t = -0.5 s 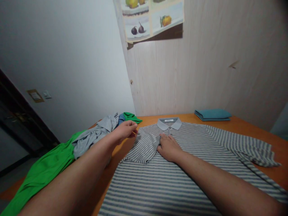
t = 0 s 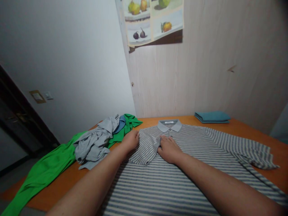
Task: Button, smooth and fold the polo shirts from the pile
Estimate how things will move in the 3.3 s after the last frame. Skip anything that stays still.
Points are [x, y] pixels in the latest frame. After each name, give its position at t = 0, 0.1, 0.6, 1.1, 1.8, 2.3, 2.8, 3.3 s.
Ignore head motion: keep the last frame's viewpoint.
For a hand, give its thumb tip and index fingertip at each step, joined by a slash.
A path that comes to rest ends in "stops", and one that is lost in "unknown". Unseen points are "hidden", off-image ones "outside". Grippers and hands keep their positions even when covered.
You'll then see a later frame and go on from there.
left hand: [139, 135]/[141, 135] [144, 138]/[145, 134] [152, 140]/[148, 134] [153, 142]/[149, 134] [139, 131]/[138, 131] [140, 129]/[138, 130] [139, 129]/[140, 130] [150, 141]/[148, 142]
right hand: [159, 148]/[159, 140] [159, 148]/[159, 139] [160, 145]/[159, 136] [162, 143]/[162, 143] stops

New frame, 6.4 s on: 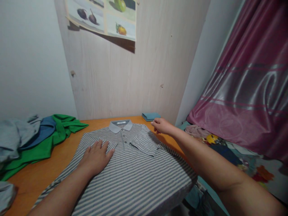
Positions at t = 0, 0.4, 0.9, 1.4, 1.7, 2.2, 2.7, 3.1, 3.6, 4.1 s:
left hand: [112, 151]/[107, 142] [112, 150]/[107, 142] [112, 151]/[107, 143] [113, 152]/[107, 144] [112, 153]/[107, 145] [112, 153]/[107, 144] [112, 152]/[107, 144] [112, 151]/[107, 143] [111, 150]/[106, 144] [159, 155]/[154, 151]
right hand: [151, 124]/[153, 128] [160, 141]/[161, 142] unknown

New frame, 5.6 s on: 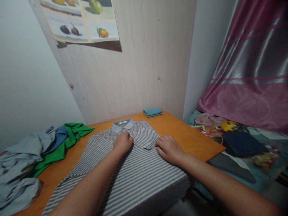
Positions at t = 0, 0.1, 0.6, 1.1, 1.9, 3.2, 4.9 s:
left hand: [131, 137]/[130, 138] [132, 137]/[130, 138] [130, 134]/[130, 135] [135, 139]/[135, 137] [113, 139]/[114, 137] [114, 139]/[112, 133] unknown
right hand: [157, 147]/[157, 148] [153, 149]/[153, 150] [151, 144]/[150, 146] [151, 144]/[152, 145] [149, 138]/[150, 132] [133, 130]/[136, 125] [129, 121]/[129, 122]

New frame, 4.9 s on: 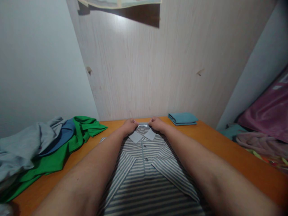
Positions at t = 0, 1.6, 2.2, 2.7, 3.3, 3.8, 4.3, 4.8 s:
gray and white striped polo shirt: [148, 186] [146, 195] [147, 198] outside outside outside outside hidden
right hand: [149, 125]/[150, 125] [160, 139]/[162, 133] [168, 165]/[169, 148] outside/[180, 184] outside outside outside unknown

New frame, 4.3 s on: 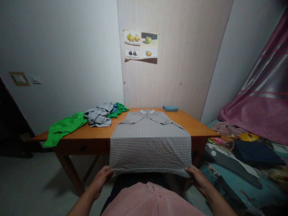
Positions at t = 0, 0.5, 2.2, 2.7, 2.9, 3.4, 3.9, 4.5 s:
gray and white striped polo shirt: [149, 133] [150, 137] [147, 127] [146, 124] [147, 125] stops
left hand: [115, 168]/[114, 171] [105, 165]/[104, 161] unknown
right hand: [187, 170]/[184, 165] [206, 157]/[203, 149] [180, 109]/[181, 108] [172, 104]/[173, 105] [170, 105]/[170, 106] [167, 107]/[167, 108] [166, 109]/[166, 111] [164, 108]/[164, 110]

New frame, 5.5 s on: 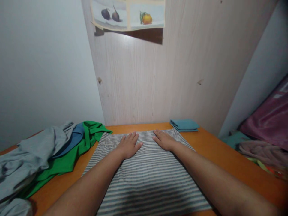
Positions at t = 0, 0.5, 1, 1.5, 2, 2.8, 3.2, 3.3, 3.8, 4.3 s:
gray and white striped polo shirt: [147, 166] [148, 177] [150, 174] [150, 177] [148, 175] [149, 175] [150, 177] [150, 176] [151, 179] [152, 182]
left hand: [142, 143]/[139, 135] [142, 158]/[138, 145] [137, 150]/[131, 140] [134, 149]/[131, 141] [121, 178]/[119, 161] [116, 193]/[118, 171] [89, 180]/[96, 166] [90, 182]/[99, 167] [88, 188]/[100, 174] [86, 190]/[100, 176]
right hand: [153, 137]/[154, 131] [157, 147]/[158, 139] [164, 143]/[166, 136] [178, 138]/[177, 136] [181, 165]/[180, 151] [167, 181]/[167, 162] [147, 201]/[149, 172] [140, 211]/[141, 179] outside outside

